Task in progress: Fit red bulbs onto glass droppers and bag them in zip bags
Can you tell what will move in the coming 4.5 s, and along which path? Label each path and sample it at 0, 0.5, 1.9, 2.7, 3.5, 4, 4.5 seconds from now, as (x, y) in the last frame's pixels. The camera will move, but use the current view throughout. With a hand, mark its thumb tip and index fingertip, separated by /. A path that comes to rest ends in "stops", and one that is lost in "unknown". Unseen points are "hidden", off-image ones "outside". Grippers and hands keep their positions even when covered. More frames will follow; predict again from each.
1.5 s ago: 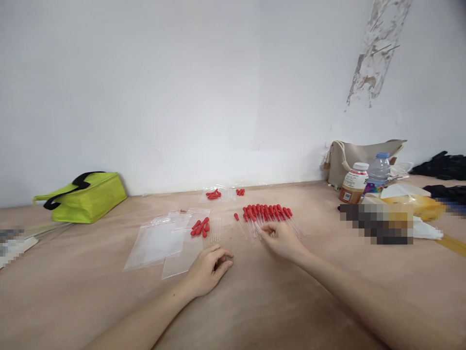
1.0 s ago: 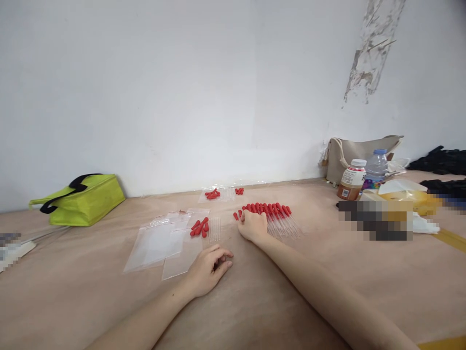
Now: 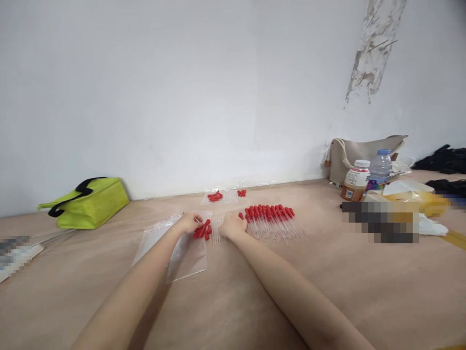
red rubber bulb: (198, 222) (207, 227) (232, 260) (234, 268) (238, 244) (241, 215) (244, 215)
clear glass dropper tube: (221, 232) (243, 222) (247, 259) (248, 263) (250, 251) (245, 224) hidden
left hand: (205, 220)/(205, 218) (209, 229)/(212, 227) (238, 261)/(241, 262) (240, 267)/(243, 273) (230, 260)/(234, 242) (232, 264)/(240, 255) (233, 264)/(240, 257)
right hand: (223, 228)/(227, 220) (246, 225)/(243, 223) (259, 261)/(255, 264) (258, 261)/(255, 265) (258, 253)/(258, 258) (245, 223)/(247, 219) (238, 225)/(238, 224)

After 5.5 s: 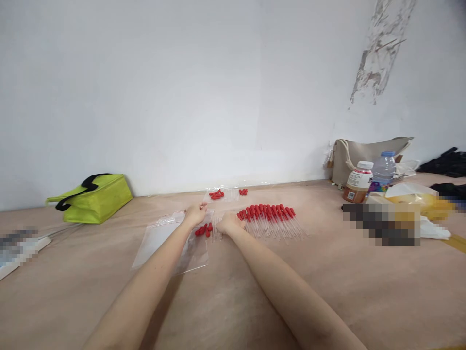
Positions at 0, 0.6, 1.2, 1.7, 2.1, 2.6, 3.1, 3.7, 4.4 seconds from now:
red rubber bulb: (202, 207) (229, 250) (229, 254) (235, 259) (232, 262) (234, 257) (243, 208) (241, 212) hidden
clear glass dropper tube: (217, 229) (247, 246) (245, 251) (245, 257) (245, 260) (242, 259) (248, 219) (245, 221) hidden
left hand: (208, 205)/(208, 204) (233, 255)/(225, 254) (235, 256)/(238, 254) (238, 260)/(242, 264) (238, 263)/(240, 266) (231, 259)/(240, 255) (231, 258)/(236, 259) (232, 260)/(236, 261) (201, 228)/(201, 227)
right hand: (215, 223)/(220, 220) (259, 250)/(253, 248) (255, 253)/(250, 253) (255, 254)/(248, 257) (252, 260)/(249, 262) (249, 264)/(249, 266) (249, 217)/(249, 213) (243, 220)/(247, 221) (218, 226)/(224, 220)

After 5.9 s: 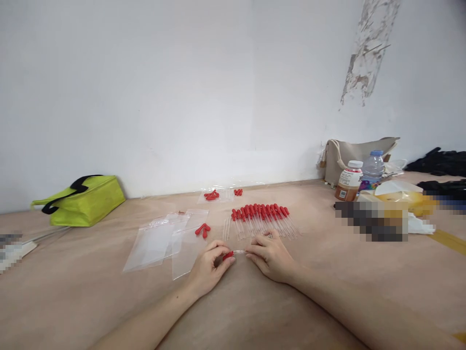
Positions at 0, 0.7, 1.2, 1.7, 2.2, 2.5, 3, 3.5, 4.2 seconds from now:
red rubber bulb: (228, 255) (230, 261) (231, 264) (236, 231) (238, 210) (237, 210) hidden hidden hidden
clear glass dropper tube: (241, 252) (241, 258) (241, 262) (241, 237) (242, 220) hidden hidden hidden hidden
red rubber bulb: hidden hidden hidden hidden hidden hidden hidden (202, 227) (225, 256)
clear glass dropper tube: hidden hidden hidden hidden hidden hidden (226, 228) (262, 235) (240, 251)
left hand: (233, 257)/(234, 257) (235, 262)/(239, 266) (234, 265)/(238, 267) (228, 257)/(230, 252) (229, 259)/(231, 259) (229, 259)/(231, 259) (216, 242)/(217, 245) (202, 226)/(202, 233) (230, 259)/(233, 260)
right hand: (251, 253)/(245, 253) (251, 256)/(246, 258) (245, 261)/(250, 271) unknown

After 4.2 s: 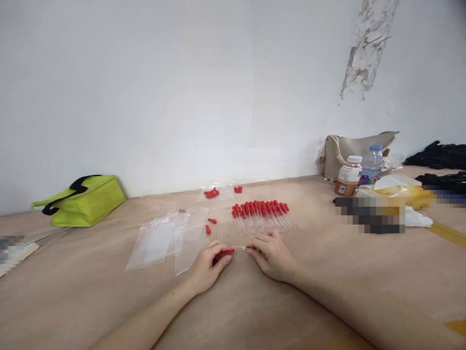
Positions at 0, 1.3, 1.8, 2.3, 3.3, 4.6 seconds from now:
red rubber bulb: (226, 253) (224, 266) (227, 256) (241, 208) hidden hidden
clear glass dropper tube: (241, 248) (239, 262) (240, 254) (246, 217) hidden hidden
red rubber bulb: (208, 229) (208, 229) (208, 229) (208, 229) (208, 229) (226, 253)
clear glass dropper tube: hidden hidden hidden hidden (221, 228) (242, 249)
left hand: (231, 256)/(234, 256) (234, 265)/(234, 271) (228, 258)/(229, 246) (227, 259)/(229, 257) (222, 251)/(223, 254) (233, 253)/(235, 256)
right hand: (252, 249)/(247, 251) (246, 259)/(248, 267) (250, 250)/(247, 255) (245, 214)/(245, 210) (220, 229)/(222, 224) (252, 251)/(248, 252)

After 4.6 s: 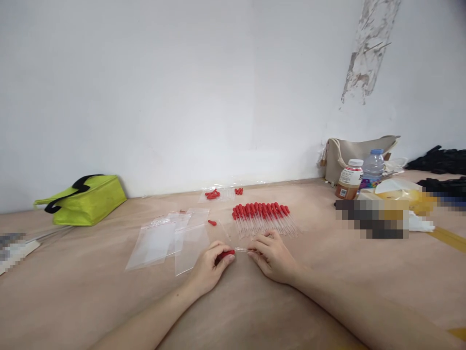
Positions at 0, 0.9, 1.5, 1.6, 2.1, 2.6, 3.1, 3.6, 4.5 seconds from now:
red rubber bulb: (227, 254) (230, 261) (233, 262) (231, 256) (263, 201) (261, 204) stops
clear glass dropper tube: (242, 250) (243, 258) (242, 260) (239, 255) (268, 212) (264, 215) hidden hidden hidden
red rubber bulb: (212, 223) (212, 223) (212, 223) (212, 223) (212, 223) (212, 223) (212, 221) (220, 233) (228, 250)
clear glass dropper tube: (226, 231) (226, 231) (226, 231) (226, 231) (226, 231) (226, 231) (223, 227) (245, 229) (240, 248)
left hand: (234, 254)/(235, 257) (236, 261)/(239, 266) (235, 262)/(241, 265) (233, 258)/(239, 257) (225, 253)/(229, 253) (226, 254)/(229, 253) (215, 225)/(217, 223) (219, 229)/(224, 229) (232, 250)/(235, 254)
right hand: (253, 252)/(249, 253) (253, 256)/(248, 260) (246, 258)/(250, 265) (246, 257)/(246, 261) (271, 211)/(268, 216) (263, 215)/(264, 216) (224, 228)/(229, 219) (252, 232)/(245, 231) (251, 248)/(244, 249)

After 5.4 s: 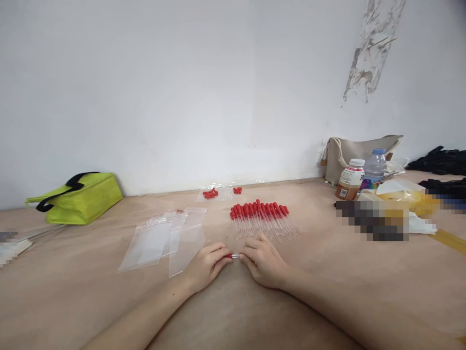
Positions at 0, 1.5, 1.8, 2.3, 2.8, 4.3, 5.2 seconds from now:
clear zip bag: (186, 249) (232, 290) (230, 285) (228, 281) (227, 272) (237, 262) (241, 264)
glass dropper with red bulb: hidden hidden hidden hidden (290, 222) (278, 232) (244, 264)
left hand: (231, 258)/(235, 261) (228, 325)/(240, 285) (230, 308)/(241, 271) (232, 301)/(240, 263) (232, 283)/(238, 251) (220, 268)/(228, 254) (222, 276)/(231, 255)
right hand: (243, 256)/(244, 262) (264, 264)/(262, 264) (263, 279)/(255, 273) (262, 287)/(250, 274) (265, 310)/(242, 278) (283, 208)/(284, 216) (263, 251)/(262, 242)

